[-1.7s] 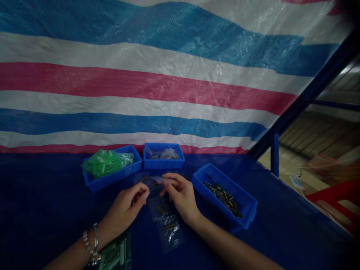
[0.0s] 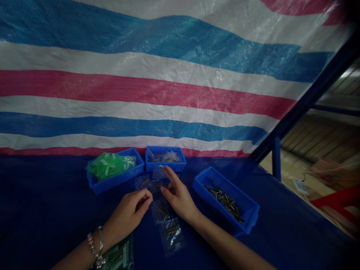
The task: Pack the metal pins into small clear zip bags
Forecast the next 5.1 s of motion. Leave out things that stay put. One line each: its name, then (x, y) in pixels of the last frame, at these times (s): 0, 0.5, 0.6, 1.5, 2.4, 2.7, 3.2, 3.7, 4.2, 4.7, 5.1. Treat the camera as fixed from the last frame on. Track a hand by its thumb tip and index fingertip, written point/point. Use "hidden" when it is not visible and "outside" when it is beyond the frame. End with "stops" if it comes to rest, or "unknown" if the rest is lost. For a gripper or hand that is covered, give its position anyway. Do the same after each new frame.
small clear zip bag of pins: (159, 172) (159, 161) (159, 160) (159, 158) hidden hidden hidden hidden hidden hidden hidden
small clear zip bag of pins: (162, 212) (162, 212) (162, 212) (162, 212) (159, 210) (159, 208) (160, 207) (158, 199) (159, 195) (155, 197) (155, 194)
left hand: (152, 199)/(152, 206) (152, 199)/(152, 207) (152, 200)/(152, 207) (152, 201)/(152, 209) (152, 205)/(151, 213) (152, 205)/(151, 214) (156, 205)/(154, 207) (154, 202)/(150, 208) (154, 203)/(153, 203) (153, 202)/(151, 206) (153, 199)/(152, 202)
right hand: (164, 190)/(166, 166) (161, 180)/(163, 161) (163, 177)/(163, 161) (158, 171)/(158, 159) (154, 218)/(152, 204) (155, 215)/(155, 202) (157, 200)/(154, 197) (154, 204)/(158, 189) (156, 200)/(157, 201) (155, 201)/(154, 202) (159, 196)/(158, 197)

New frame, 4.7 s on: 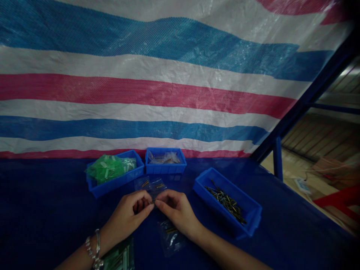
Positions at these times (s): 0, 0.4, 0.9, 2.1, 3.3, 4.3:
small clear zip bag of pins: (156, 200) (156, 196) (163, 187) (157, 170) (163, 167) (163, 160)
left hand: (154, 205)/(151, 209) (154, 201)/(152, 205) (158, 220)/(164, 209) (154, 209)/(157, 215) stops
right hand: (156, 203)/(155, 204) (160, 199)/(158, 199) (166, 191)/(164, 192) (158, 182)/(157, 165) (168, 171)/(163, 169) (162, 176)/(161, 160)

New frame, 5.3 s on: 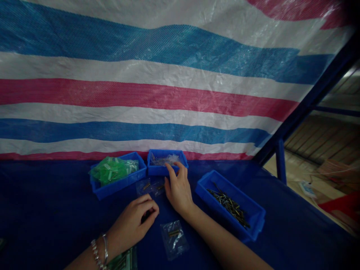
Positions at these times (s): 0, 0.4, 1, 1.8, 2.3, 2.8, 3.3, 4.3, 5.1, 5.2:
small clear zip bag of pins: (174, 238) (174, 238) (174, 238) (175, 240) (169, 231) (162, 211) (159, 207) (159, 211) stops
left hand: (157, 211)/(159, 219) (157, 211)/(159, 219) (157, 211)/(159, 219) (164, 239)/(176, 232) (162, 228)/(170, 228) (155, 210)/(160, 210) (152, 206)/(154, 210) (155, 210)/(158, 201) (154, 209)/(159, 203) (155, 210)/(159, 204)
right hand: (169, 178)/(166, 164) (168, 181)/(163, 164) (167, 181)/(162, 170) (166, 184)/(159, 185) (165, 184)/(159, 184) (159, 193)/(157, 191) (158, 198)/(156, 196) stops

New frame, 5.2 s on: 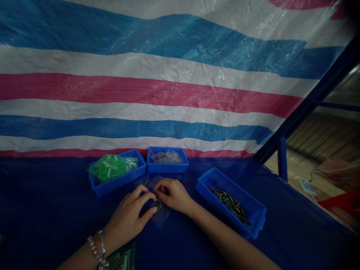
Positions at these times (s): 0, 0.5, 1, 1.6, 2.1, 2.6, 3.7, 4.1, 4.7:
small clear zip bag of pins: (159, 210) (159, 212) (158, 212) (158, 213) (158, 213) (159, 213) (158, 216) (158, 215) (153, 202)
left hand: (154, 207)/(158, 202) (156, 212)/(156, 203) (154, 212)/(155, 207) (154, 211)/(156, 206) (154, 211)/(156, 206) (155, 212)/(156, 207) (157, 213)/(158, 207) (156, 212)/(157, 208) (152, 199)/(150, 199)

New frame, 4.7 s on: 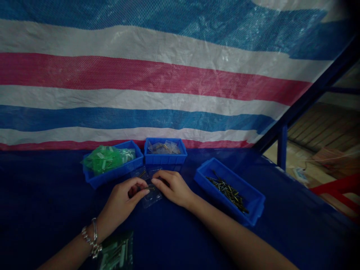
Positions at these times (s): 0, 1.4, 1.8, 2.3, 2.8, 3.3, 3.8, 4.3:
small clear zip bag of pins: (150, 193) (150, 180) (154, 168) (156, 160) (157, 159) (157, 160) (155, 162) (156, 159)
left hand: (149, 190)/(147, 190) (145, 184)/(146, 185) (145, 185)/(147, 188) (146, 189)/(147, 192) (146, 191)/(148, 195) (146, 193)/(150, 198) stops
right hand: (154, 182)/(152, 183) (155, 176)/(153, 175) (164, 165)/(161, 160) (167, 165)/(161, 158) (168, 162)/(164, 158) (166, 165)/(161, 160) (164, 164)/(159, 159) (165, 169)/(158, 161)

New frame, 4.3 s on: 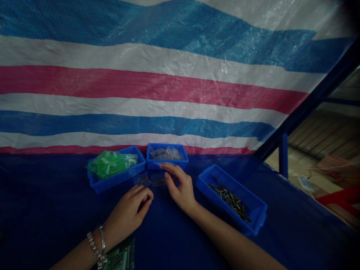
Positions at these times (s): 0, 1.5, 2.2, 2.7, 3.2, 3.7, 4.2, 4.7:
small clear zip bag of pins: (159, 181) (159, 181) (152, 174) (152, 176) (153, 179) (154, 185) hidden hidden
small clear zip bag of pins: (141, 179) (141, 179) (141, 179) (141, 179) (141, 179) (146, 184) (149, 190) (150, 188)
left hand: (149, 200)/(153, 203) (149, 200)/(152, 204) (149, 200)/(153, 204) (150, 199)/(153, 204) (149, 199)/(153, 204) (147, 197)/(153, 186) (150, 194)/(151, 196) (149, 192)/(149, 193)
right hand: (168, 175)/(161, 166) (164, 178)/(162, 160) (160, 184)/(154, 178) (159, 182)/(155, 174) (154, 186)/(154, 177) (153, 190)/(151, 182) (151, 193)/(148, 191) (155, 189)/(151, 190)

